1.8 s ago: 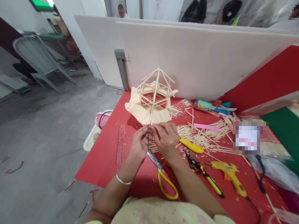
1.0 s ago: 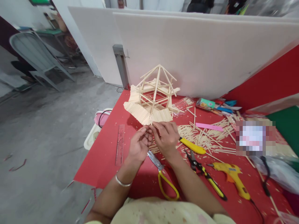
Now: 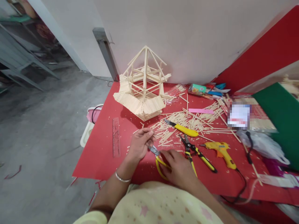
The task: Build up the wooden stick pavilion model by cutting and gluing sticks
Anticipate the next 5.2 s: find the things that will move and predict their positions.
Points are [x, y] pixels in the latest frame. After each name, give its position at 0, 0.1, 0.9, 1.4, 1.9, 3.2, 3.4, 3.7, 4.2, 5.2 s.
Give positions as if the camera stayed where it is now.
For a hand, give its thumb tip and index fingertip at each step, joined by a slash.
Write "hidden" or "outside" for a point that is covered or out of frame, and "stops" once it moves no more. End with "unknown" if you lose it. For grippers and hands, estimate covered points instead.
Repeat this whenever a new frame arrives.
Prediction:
scissors with yellow and red handles: [157, 154] [157, 154] [176, 153] [176, 155] [178, 156] [169, 152] [168, 150] stops
short thin wooden stick: [151, 131] [152, 132] [157, 141] [158, 141] [164, 144] [158, 139] [158, 137] stops
left hand: [153, 132]/[152, 131] [155, 133]/[153, 132] [162, 142]/[162, 141] [162, 144]/[164, 145] [169, 145]/[170, 148] [161, 142]/[162, 147] [160, 141]/[161, 146] [159, 140]/[160, 146] stops
right hand: [165, 163]/[160, 152] [168, 166]/[161, 153] [173, 160]/[176, 143] [171, 164]/[173, 147] [177, 160]/[176, 152] [171, 157]/[168, 147] [169, 158]/[167, 146] [167, 155]/[167, 145] stops

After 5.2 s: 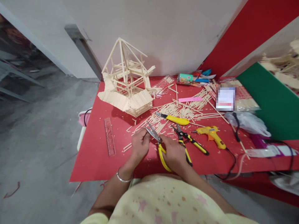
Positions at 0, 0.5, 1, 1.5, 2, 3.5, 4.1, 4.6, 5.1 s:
scissors with yellow and red handles: [159, 141] [159, 141] [158, 142] [158, 145] [158, 145] [148, 147] stops
short thin wooden stick: [147, 129] [147, 129] [147, 131] [145, 133] [145, 134] [137, 125] [132, 112] [130, 108] [129, 106]
left hand: [149, 133]/[151, 138] [149, 133]/[150, 138] [149, 136]/[150, 142] [147, 139]/[149, 144] [147, 139]/[149, 144] [138, 126]/[141, 127] [133, 119]/[134, 114] [131, 118]/[132, 112] [128, 119]/[131, 112]
right hand: [161, 147]/[159, 137] [161, 147]/[159, 138] [160, 149]/[158, 139] [160, 152]/[158, 141] [161, 152]/[158, 142] [141, 128]/[136, 124] [137, 115]/[134, 112] [134, 111]/[133, 108] [134, 112]/[132, 108]

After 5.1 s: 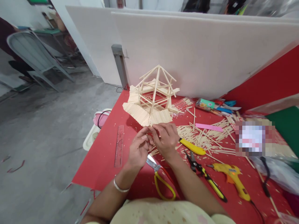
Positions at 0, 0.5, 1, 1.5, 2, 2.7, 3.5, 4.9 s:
yellow hot glue gun: [231, 171] [231, 171] [231, 171] [231, 171] [231, 171] [228, 171] [189, 116] [171, 112]
short thin wooden stick: [150, 123] [150, 122] [149, 122] [149, 122] [156, 143] [208, 184] [148, 135] [149, 126]
left hand: [146, 136]/[149, 129] [146, 136]/[150, 129] [146, 136]/[150, 129] [146, 136]/[149, 129] [157, 146]/[156, 147] [213, 190]/[205, 182] [151, 144]/[147, 140] [151, 133]/[147, 131]
right hand: [153, 129]/[152, 126] [153, 129]/[153, 126] [152, 128]/[153, 126] [152, 129]/[152, 125] [162, 151]/[158, 147] [237, 186]/[240, 179] [182, 131]/[197, 118] [175, 122]/[180, 110]

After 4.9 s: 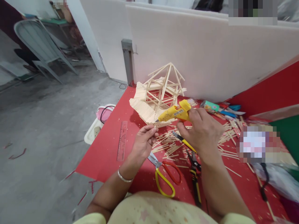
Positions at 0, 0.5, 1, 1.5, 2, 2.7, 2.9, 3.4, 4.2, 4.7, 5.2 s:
yellow hot glue gun: [179, 111] [180, 111] [181, 110] [181, 110] [183, 113] [222, 168] [225, 174] stops
short thin wooden stick: [155, 123] [156, 123] [156, 123] [156, 123] [156, 124] [192, 152] [209, 168] [163, 136] [156, 121] stops
left hand: [157, 130]/[153, 128] [157, 130]/[153, 128] [157, 130]/[153, 128] [157, 130]/[153, 128] [158, 130]/[154, 128] [192, 157]/[188, 151] [212, 173]/[205, 167] [164, 138]/[161, 136] [153, 128]/[154, 126] stops
right hand: [182, 120]/[187, 109] [182, 119]/[187, 109] [185, 120]/[188, 109] [184, 120]/[189, 110] [186, 122]/[192, 113] [222, 177]/[226, 171] [234, 185]/[237, 179] [168, 140]/[167, 138] [160, 128]/[159, 124] [159, 126]/[159, 122] [159, 128]/[158, 121]

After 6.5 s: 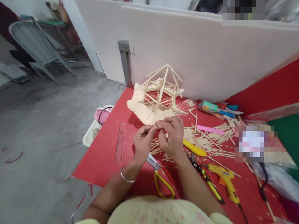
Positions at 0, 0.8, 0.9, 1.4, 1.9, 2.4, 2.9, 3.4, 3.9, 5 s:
left hand: [156, 128]/[155, 129] [155, 126]/[153, 129] [155, 126]/[153, 129] [154, 126]/[153, 129] [155, 126]/[153, 130] [154, 126]/[153, 130] [155, 126]/[153, 129] [153, 130]/[154, 127] [153, 130]/[154, 127] [150, 132]/[147, 126]
right hand: [162, 130]/[157, 122] [161, 131]/[155, 123] [161, 131]/[155, 123] [161, 131]/[155, 122] [163, 132]/[158, 121] [161, 133]/[155, 119] [162, 133]/[158, 117] [162, 129]/[158, 123] [158, 128]/[158, 124] [173, 129]/[173, 125]

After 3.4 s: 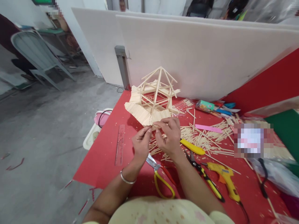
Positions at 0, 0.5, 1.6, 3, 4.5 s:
left hand: [151, 130]/[151, 128] [150, 130]/[151, 128] [147, 132]/[144, 126] [147, 132]/[150, 133] [149, 134]/[148, 127]
right hand: [158, 129]/[155, 123] [155, 128]/[154, 124] [169, 129]/[169, 124] [156, 132]/[151, 135] [152, 128]/[147, 131]

